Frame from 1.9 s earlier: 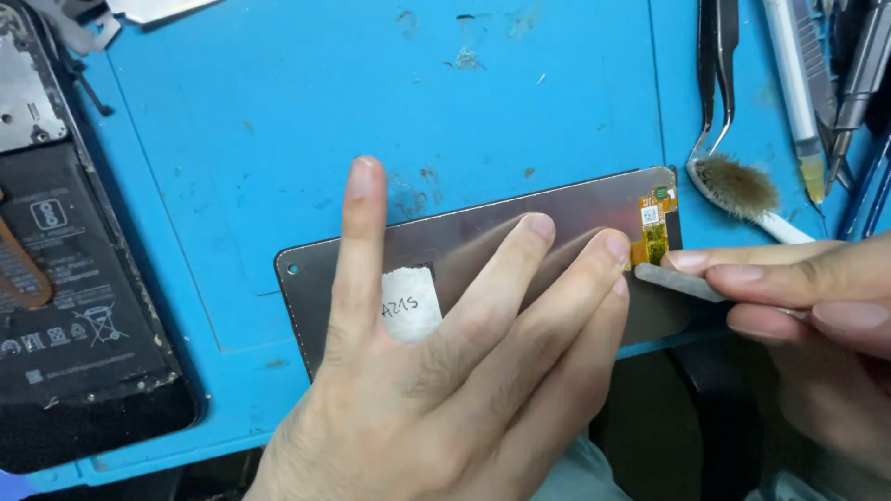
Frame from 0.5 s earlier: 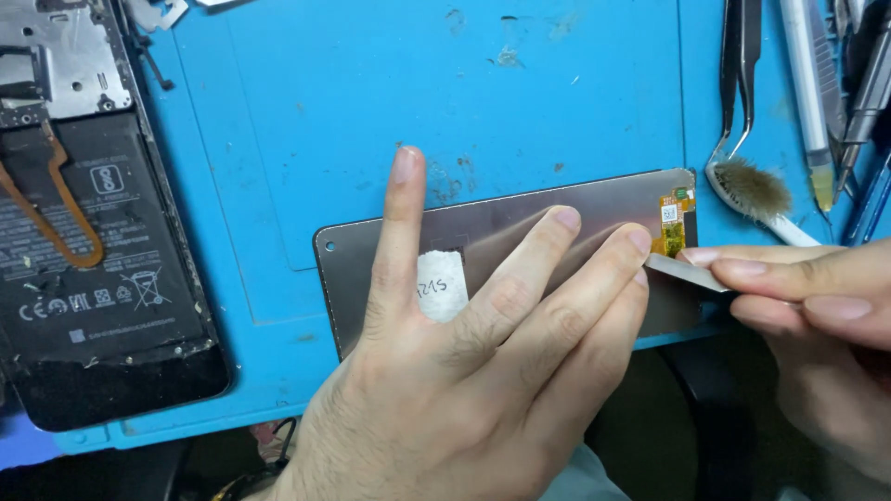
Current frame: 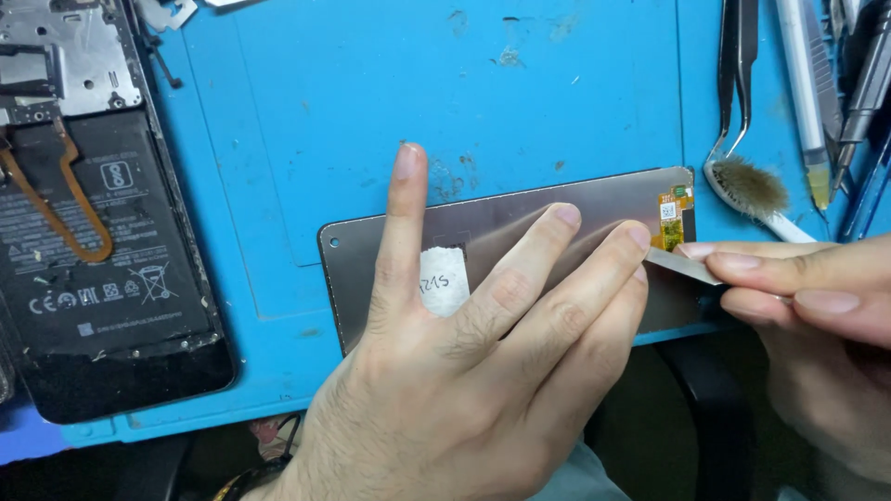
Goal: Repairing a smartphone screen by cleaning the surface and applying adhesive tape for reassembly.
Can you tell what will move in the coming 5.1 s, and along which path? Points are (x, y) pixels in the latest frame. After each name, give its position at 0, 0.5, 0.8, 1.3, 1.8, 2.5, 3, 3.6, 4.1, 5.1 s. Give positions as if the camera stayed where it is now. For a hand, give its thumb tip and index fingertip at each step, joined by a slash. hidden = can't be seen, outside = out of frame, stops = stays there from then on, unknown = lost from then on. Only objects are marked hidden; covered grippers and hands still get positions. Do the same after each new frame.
flat metal scalpel blade: (721, 283) (718, 280) (717, 279) (720, 276) (723, 273) (741, 267) (828, 269) (851, 260) (845, 263) (806, 267)
left hand: (615, 324)/(640, 268) (622, 322)/(641, 261) (623, 309)/(637, 263) (613, 308)/(638, 265) (620, 307)/(640, 264) (629, 288)/(635, 272) (670, 178)/(688, 206) (697, 144)/(615, 244) (533, 105)/(511, 236) (261, 49)/outside
right hand: (746, 296)/(770, 282) (728, 285)/(726, 276) (737, 284)/(757, 292) (744, 265)/(719, 260) (747, 263)/(726, 265) (769, 266)/(753, 264) outside outside outside (855, 263)/(801, 243)

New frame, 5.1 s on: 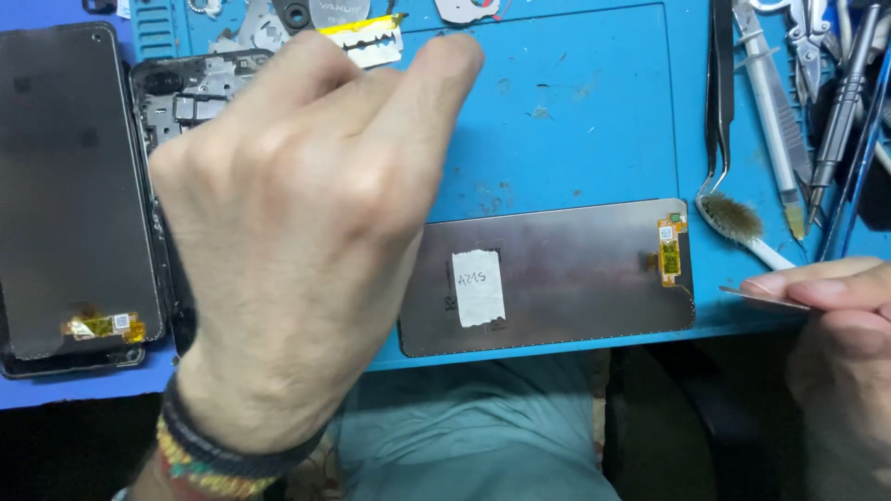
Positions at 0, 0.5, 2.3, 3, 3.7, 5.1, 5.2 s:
grey cleaning cloth: hidden hidden hidden outside (636, 499) (735, 328) (727, 329)
left hand: (377, 116)/outside (406, 127)/(464, 72) (623, 327)/(626, 295) outside (575, 490)/(647, 411) (625, 275)/(637, 243) (629, 281)/(635, 244)
right hand: (842, 300)/(796, 282) (850, 299)/(878, 288) unknown

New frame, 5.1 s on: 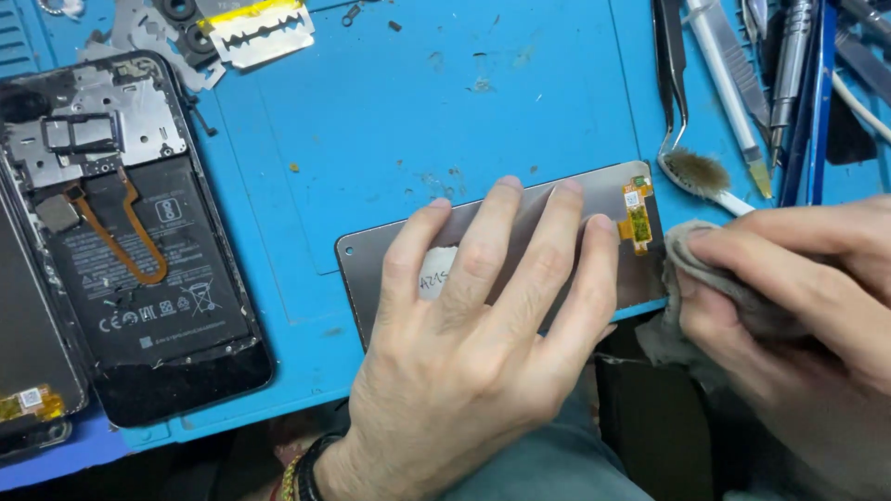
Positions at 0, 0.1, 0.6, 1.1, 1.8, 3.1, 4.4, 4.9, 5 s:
grey cleaning cloth: (710, 292) (697, 291) (666, 283) (686, 273) (700, 284) (702, 320) (691, 282) (717, 259) (691, 240)
left hand: (590, 262)/(599, 222) (595, 267)/(596, 224) (594, 245)/(573, 236) (576, 249)/(578, 235) (582, 264)/(588, 231) (590, 266)/(591, 248) (589, 277)/(583, 260) (599, 271)/(587, 265) (593, 281)/(585, 263)
right hand: (685, 268)/(698, 231) (701, 278)/(701, 231) (672, 297)/(631, 228) (687, 299)/(632, 228) (666, 303)/(628, 225) (716, 348)/(636, 281) (685, 290)/(633, 226) (743, 243)/(656, 190) (711, 242)/(625, 178)

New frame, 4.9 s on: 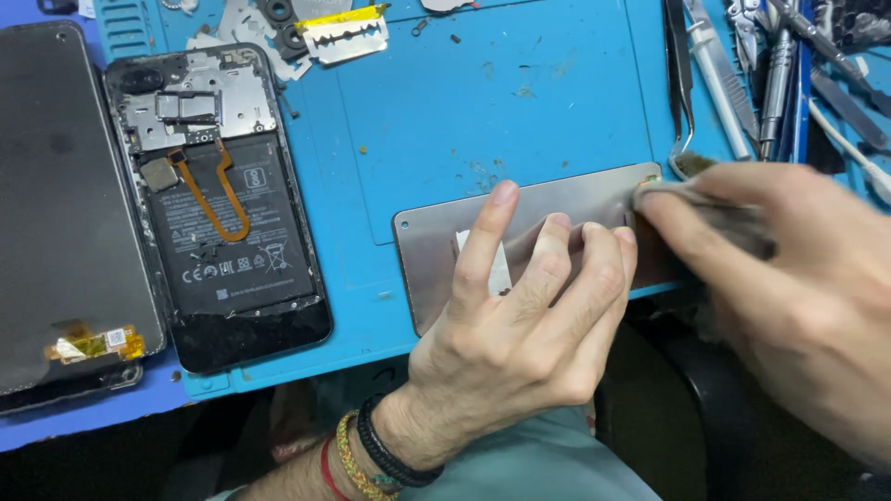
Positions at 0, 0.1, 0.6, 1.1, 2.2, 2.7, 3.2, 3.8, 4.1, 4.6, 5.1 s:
grey cleaning cloth: (724, 220) (705, 204) (688, 200) (686, 190) hidden outside stops
black curved tweezers: (678, 70) (678, 70) (678, 70) (678, 70) (678, 70) (678, 70) (704, 28) (700, 18) (759, 55) (885, 135) outside
left hand: (625, 239)/(613, 237) (621, 246)/(612, 236) (619, 240)/(604, 236) (624, 235)/(604, 234) (638, 237)/(634, 229) (646, 256)/(652, 245) (630, 266)/(639, 262) (629, 276)/(639, 266) (631, 261)/(637, 253) (642, 249)/(651, 231) (649, 261)/(658, 239)
right hand: (739, 226)/(668, 182) (713, 226)/(641, 172) (732, 238)/(646, 172) (725, 204)/(641, 148) unknown

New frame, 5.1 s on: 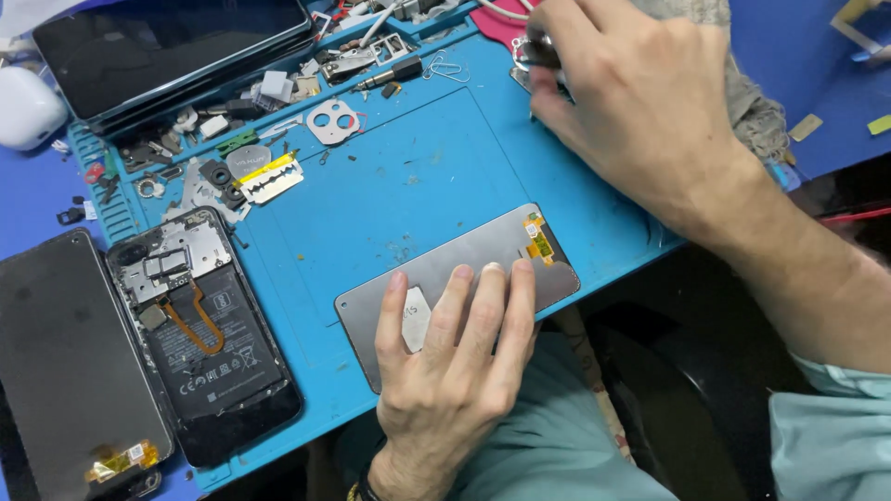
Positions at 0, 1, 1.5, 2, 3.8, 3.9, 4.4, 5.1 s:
black curved tweezers: (543, 53) (636, 244) (670, 257) (700, 268) (644, 263) stops
left hand: (521, 286)/(521, 268) (550, 274)/(533, 252) (549, 270)/(514, 268) (538, 285)/(505, 278) (534, 280)/(522, 261) stops
right hand: (548, 73)/(553, 42) (692, 256)/(655, 253) unknown

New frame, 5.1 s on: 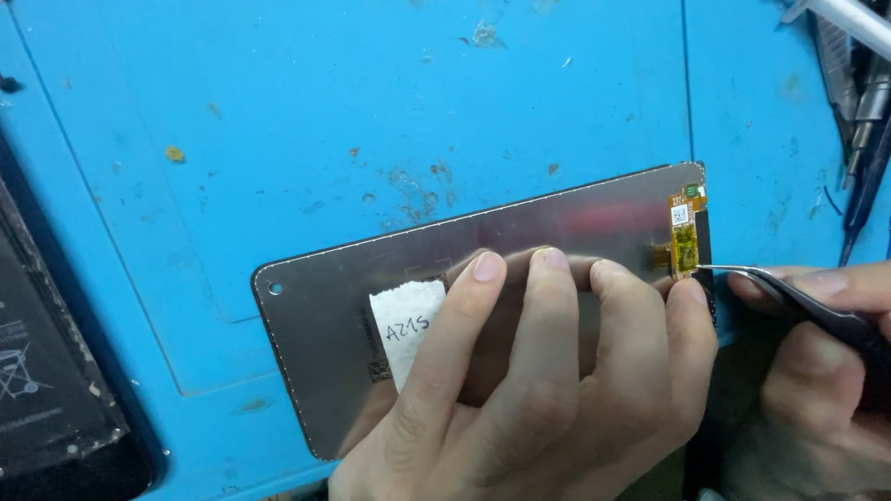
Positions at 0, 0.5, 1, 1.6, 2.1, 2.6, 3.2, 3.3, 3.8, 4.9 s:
black curved tweezers: (827, 313) (827, 312) (824, 315) (814, 316) (776, 301) (789, 290) (841, 255) (848, 251) outside outside
yellow-green tape strip: (685, 248) (685, 248) (685, 248) (685, 248) (686, 245) (696, 246) (743, 212) (754, 195) (854, 247) hidden
left hand: (639, 301)/(668, 278) (635, 304)/(673, 281) (640, 305)/(667, 280) (655, 301)/(672, 277) (654, 290)/(679, 279) (662, 311)/(694, 289) (667, 306)/(703, 283) (679, 304)/(710, 283) (754, 447)/(814, 467) unknown
right hand: (816, 310)/(801, 279) (815, 300)/(802, 276) (799, 306)/(792, 279) (810, 341)/(854, 310) (812, 342)/(777, 282) (839, 335)/(854, 311) (890, 274)/outside outside outside outside

